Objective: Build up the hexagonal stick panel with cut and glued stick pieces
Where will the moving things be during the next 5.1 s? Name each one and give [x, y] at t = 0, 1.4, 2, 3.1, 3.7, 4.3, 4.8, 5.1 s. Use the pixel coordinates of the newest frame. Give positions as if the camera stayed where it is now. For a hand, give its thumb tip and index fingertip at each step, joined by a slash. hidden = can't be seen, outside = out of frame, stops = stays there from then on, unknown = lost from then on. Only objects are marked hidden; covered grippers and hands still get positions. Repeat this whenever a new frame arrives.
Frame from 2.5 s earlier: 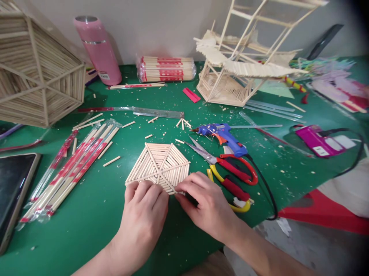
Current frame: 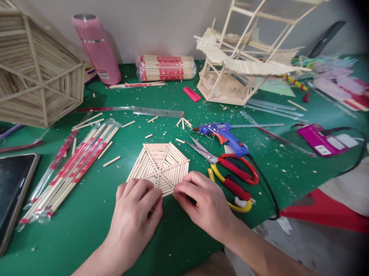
left hand: [158, 195]/[163, 198] [157, 195]/[163, 197] [159, 196]/[162, 193] [159, 194]/[164, 197] [158, 200]/[161, 201] [155, 209]/[162, 199] [158, 205]/[161, 198] [162, 195]/[164, 194]
right hand: [177, 190]/[175, 197] [178, 191]/[176, 197] [179, 192]/[181, 190] [179, 192]/[180, 190] [184, 195]/[181, 191] [185, 194]/[180, 192] [182, 193]/[180, 191] [182, 193]/[180, 191]

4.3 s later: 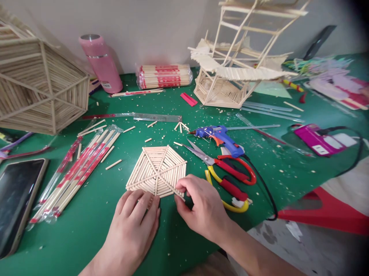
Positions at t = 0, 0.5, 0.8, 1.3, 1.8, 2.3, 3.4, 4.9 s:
hexagonal stick panel: [157, 174] [156, 175] [156, 174] [156, 174] [156, 174] [156, 177] [149, 179] [152, 176]
left hand: [154, 209]/[161, 200] [156, 206]/[159, 198] [161, 196]/[163, 195] [161, 196]/[164, 194] [161, 196]/[164, 194] [147, 206]/[150, 199] [142, 212]/[151, 202] [142, 211]/[151, 199]
right hand: [183, 195]/[178, 193] [180, 194]/[177, 191] [180, 194]/[177, 192] [179, 193]/[178, 193] [179, 193]/[178, 192] [179, 194]/[178, 190] [165, 197]/[156, 182] [157, 196]/[157, 199]

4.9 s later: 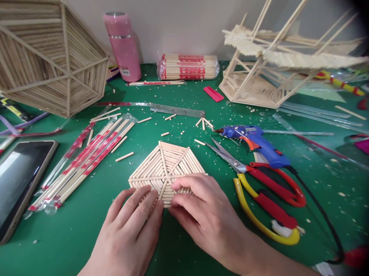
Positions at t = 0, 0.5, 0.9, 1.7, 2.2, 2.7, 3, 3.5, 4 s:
left hand: [152, 218]/[164, 205] [144, 219]/[160, 205] [148, 222]/[164, 206] [157, 223]/[165, 206] [163, 219]/[169, 207] [164, 208]/[166, 174] [161, 206]/[165, 176] [140, 186]/[127, 155] [139, 172]/[152, 166]
right hand: [174, 202]/[172, 207] [174, 204]/[172, 210] [174, 204]/[171, 208] [186, 213]/[173, 202] [201, 198]/[194, 184] [205, 185]/[207, 156] [205, 184]/[207, 157] [210, 172]/[212, 152] [220, 168]/[220, 146]

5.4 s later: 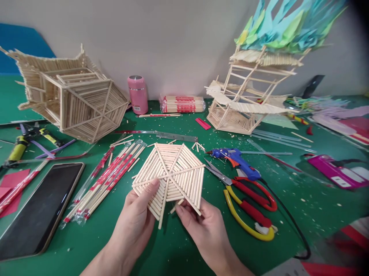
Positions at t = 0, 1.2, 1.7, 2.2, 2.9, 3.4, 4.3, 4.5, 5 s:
left hand: [162, 178]/[162, 168] [161, 181]/[163, 173] [160, 182]/[160, 172] [159, 181]/[156, 170] [159, 182]/[160, 173] [159, 182]/[161, 171] [163, 185]/[162, 176] stops
right hand: [177, 204]/[176, 209] [178, 196]/[178, 209] [176, 196]/[173, 202] [177, 195]/[175, 199] [177, 197]/[173, 197] [177, 197]/[174, 199] [178, 197]/[175, 200] [177, 196]/[173, 199] [179, 195]/[177, 197]

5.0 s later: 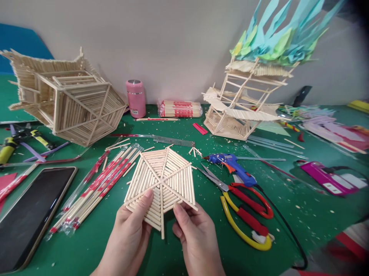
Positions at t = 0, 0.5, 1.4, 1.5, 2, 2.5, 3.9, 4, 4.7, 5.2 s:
hexagonal stick panel: [161, 183] [161, 183] [161, 182] [161, 182] [161, 182] [161, 182] [161, 182] [163, 182] [173, 175] [170, 176]
left hand: [158, 191]/[159, 180] [160, 195]/[159, 180] [156, 191]/[157, 180] [155, 191]/[157, 180] [154, 189]/[156, 179] [154, 189]/[156, 179] [154, 186]/[159, 180] [156, 185]/[161, 181] [175, 184]/[173, 181] [177, 193]/[175, 186]
right hand: [176, 203]/[174, 204] [175, 202]/[173, 207] [175, 202]/[170, 202] [175, 202]/[170, 203] [175, 204]/[172, 208] [175, 203]/[170, 204] [173, 202]/[170, 206] [174, 202]/[171, 206] [181, 195]/[175, 196] [180, 194]/[175, 198]

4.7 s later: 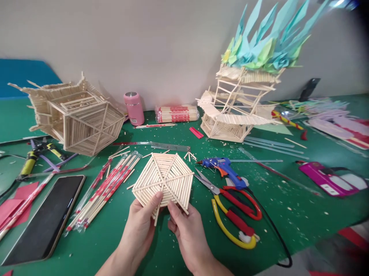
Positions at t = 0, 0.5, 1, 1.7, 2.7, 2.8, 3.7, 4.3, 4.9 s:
left hand: [163, 191]/[164, 187] [166, 199]/[165, 192] [165, 201]/[165, 205] [163, 202]/[162, 204] [166, 202]/[164, 207] [166, 203]/[164, 207] [155, 192]/[160, 194] [161, 199]/[163, 185] [164, 204]/[162, 186]
right hand: [168, 200]/[166, 200] [168, 199]/[166, 202] [169, 201]/[167, 204] [170, 200]/[167, 207] [171, 200]/[170, 208] [171, 200]/[170, 207] [179, 196]/[180, 209] [166, 209]/[165, 199] [167, 212]/[167, 203]

